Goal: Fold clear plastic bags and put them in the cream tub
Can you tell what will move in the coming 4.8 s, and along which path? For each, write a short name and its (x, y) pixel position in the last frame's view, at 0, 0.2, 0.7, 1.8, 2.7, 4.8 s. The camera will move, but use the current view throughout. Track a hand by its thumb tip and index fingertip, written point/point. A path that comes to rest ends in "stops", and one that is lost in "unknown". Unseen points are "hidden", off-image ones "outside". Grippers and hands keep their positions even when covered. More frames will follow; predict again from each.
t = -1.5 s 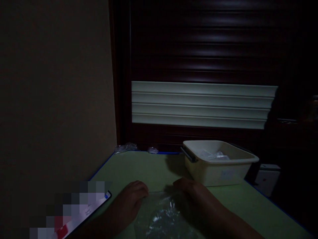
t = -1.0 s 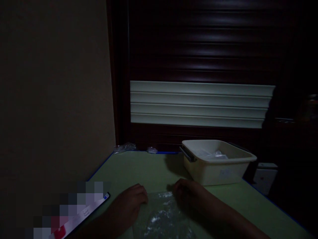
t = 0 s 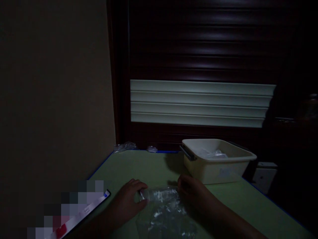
clear plastic bag: (165, 212) (165, 213) (165, 214) (160, 220) (167, 217) (160, 210)
left hand: (144, 199)/(147, 193) (141, 199)/(144, 197) (142, 201)/(147, 196) (141, 225)/(153, 223) (149, 215)/(155, 203) (150, 221)/(150, 228)
right hand: (178, 189)/(179, 192) (176, 196)/(174, 186) (183, 198)/(181, 194) (167, 228)/(156, 209) (186, 200)/(186, 201) (177, 227)/(164, 209)

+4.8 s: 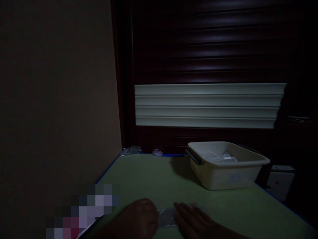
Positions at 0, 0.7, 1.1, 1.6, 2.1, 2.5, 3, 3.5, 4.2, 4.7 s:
clear plastic bag: (168, 216) (177, 212) (175, 213) (171, 201) (170, 200) (169, 204) (169, 204) (168, 207) (166, 213) (166, 212)
left hand: (158, 228)/(158, 235) outside/(163, 225) outside/(164, 224) (166, 236)/(161, 220) (165, 223)/(170, 224) (154, 225)/(170, 224) (160, 223)/(168, 221) (159, 219)/(166, 201) (154, 224)/(167, 211) (158, 221)/(164, 223)
right hand: (186, 236)/(172, 215) (171, 231)/(161, 211) outside/(185, 212) (194, 219)/(184, 213) (183, 225)/(170, 214) (180, 219)/(174, 224) (176, 216)/(171, 222) (176, 222)/(168, 203) (178, 229)/(168, 218) (178, 222)/(167, 216)

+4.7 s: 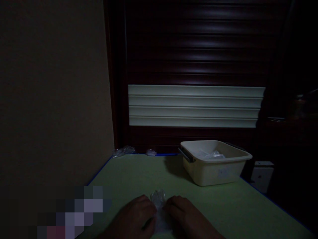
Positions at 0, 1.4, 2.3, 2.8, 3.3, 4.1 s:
clear plastic bag: (160, 210) (157, 216) (159, 218) (164, 204) (159, 206) (162, 206)
left hand: (151, 220)/(158, 222) (149, 217)/(156, 199) (151, 218)/(153, 215) (161, 217)/(158, 209) (158, 208)/(153, 208) unknown
right hand: (171, 220)/(161, 215) (168, 224)/(159, 219) (166, 221)/(163, 197) (168, 202)/(170, 203) (167, 209)/(167, 209) (166, 205)/(168, 206)

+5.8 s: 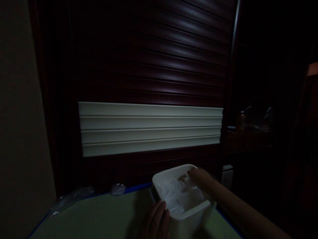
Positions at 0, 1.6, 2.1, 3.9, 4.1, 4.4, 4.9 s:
clear plastic bag: (118, 189) (118, 194) outside outside outside outside outside
right hand: (187, 179)/(186, 173) (117, 199)/(120, 195) outside (145, 238)/outside (148, 238)/outside outside/(137, 227) outside/(150, 238)

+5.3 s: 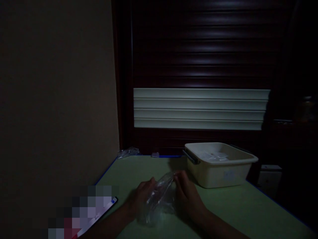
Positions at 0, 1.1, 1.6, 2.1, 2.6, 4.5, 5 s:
clear plastic bag: (161, 198) (167, 178) (164, 190) (163, 192) (159, 196) (168, 200) (166, 210)
left hand: (156, 178)/(162, 192) (154, 174)/(157, 174) unknown
right hand: (175, 178)/(174, 183) (183, 168)/(181, 174) (179, 170)/(177, 176) (183, 170)/(183, 174) (171, 200)/(166, 196) (182, 168)/(183, 167) (174, 180)/(173, 164)

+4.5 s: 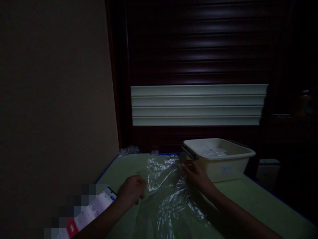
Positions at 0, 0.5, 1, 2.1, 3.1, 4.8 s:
clear plastic bag: (168, 196) (166, 205) (166, 202) (165, 195) (168, 198) (169, 199)
left hand: (146, 181)/(146, 190) (156, 199)/(158, 186) (157, 195)/(150, 180) (155, 219)/(167, 225) (155, 228)/(166, 224) (164, 233)/(159, 230)
right hand: (181, 164)/(181, 164) (173, 176)/(172, 161) (183, 216)/(183, 180) (197, 222)/(179, 190) (170, 208)/(174, 211) (189, 227)/(176, 227)

